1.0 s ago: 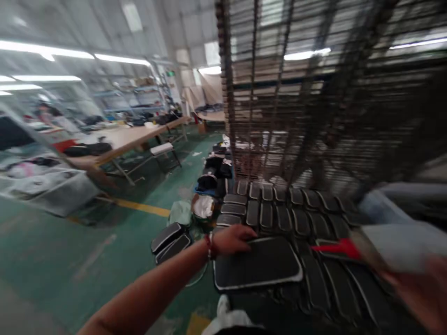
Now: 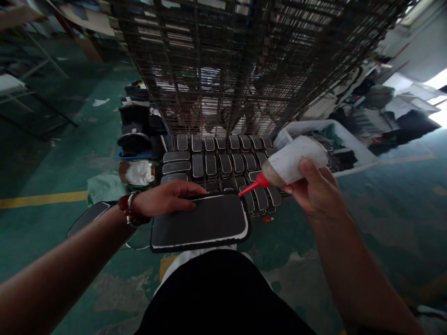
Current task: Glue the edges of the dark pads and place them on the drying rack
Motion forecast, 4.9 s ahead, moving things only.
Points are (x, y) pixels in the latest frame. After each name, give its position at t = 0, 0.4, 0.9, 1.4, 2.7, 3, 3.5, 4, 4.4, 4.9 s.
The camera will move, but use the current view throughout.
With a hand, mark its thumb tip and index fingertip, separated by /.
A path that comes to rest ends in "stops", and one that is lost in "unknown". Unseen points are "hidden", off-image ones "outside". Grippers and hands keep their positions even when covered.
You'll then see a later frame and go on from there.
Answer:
dark pad with white edging: (200, 221) (199, 223) (196, 217) (200, 206) (202, 201) (200, 195) (194, 185) stops
white glue bottle with red nozzle: (290, 163) (288, 166) (291, 173) (295, 173) (265, 181) (257, 190) (252, 195) (269, 185) (266, 195) (272, 189)
left hand: (198, 206)/(210, 203) (196, 212)/(208, 204) (192, 204)/(204, 196) (193, 196)/(199, 187) (195, 186)/(196, 178) (195, 181)/(194, 175) (186, 174)/(183, 168) unknown
right hand: (302, 158)/(296, 159) (299, 162)/(293, 162) (304, 170)/(294, 168) (310, 166)/(302, 163) (273, 180)/(271, 176) (264, 191)/(262, 178) (258, 198)/(258, 181) (274, 187)/(279, 171) (270, 200)/(275, 178) (275, 196)/(284, 172)

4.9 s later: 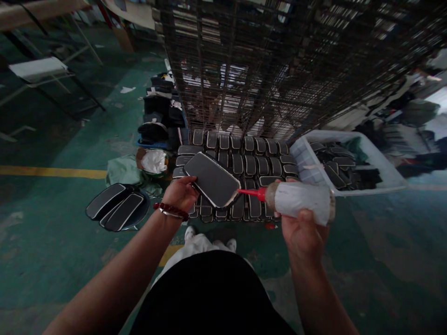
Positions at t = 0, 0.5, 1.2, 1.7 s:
dark pad with white edging: (212, 180) (203, 174) (219, 171) (236, 178)
white glue bottle with red nozzle: (296, 201) (268, 195) (272, 202) (250, 202)
left hand: (197, 180)/(192, 174) (193, 179)/(190, 174) (216, 179)/(209, 178) (234, 197)/(229, 193)
right hand: (301, 210)/(311, 185) (288, 190)/(278, 182) (292, 196)/(282, 190) (264, 199)/(259, 193)

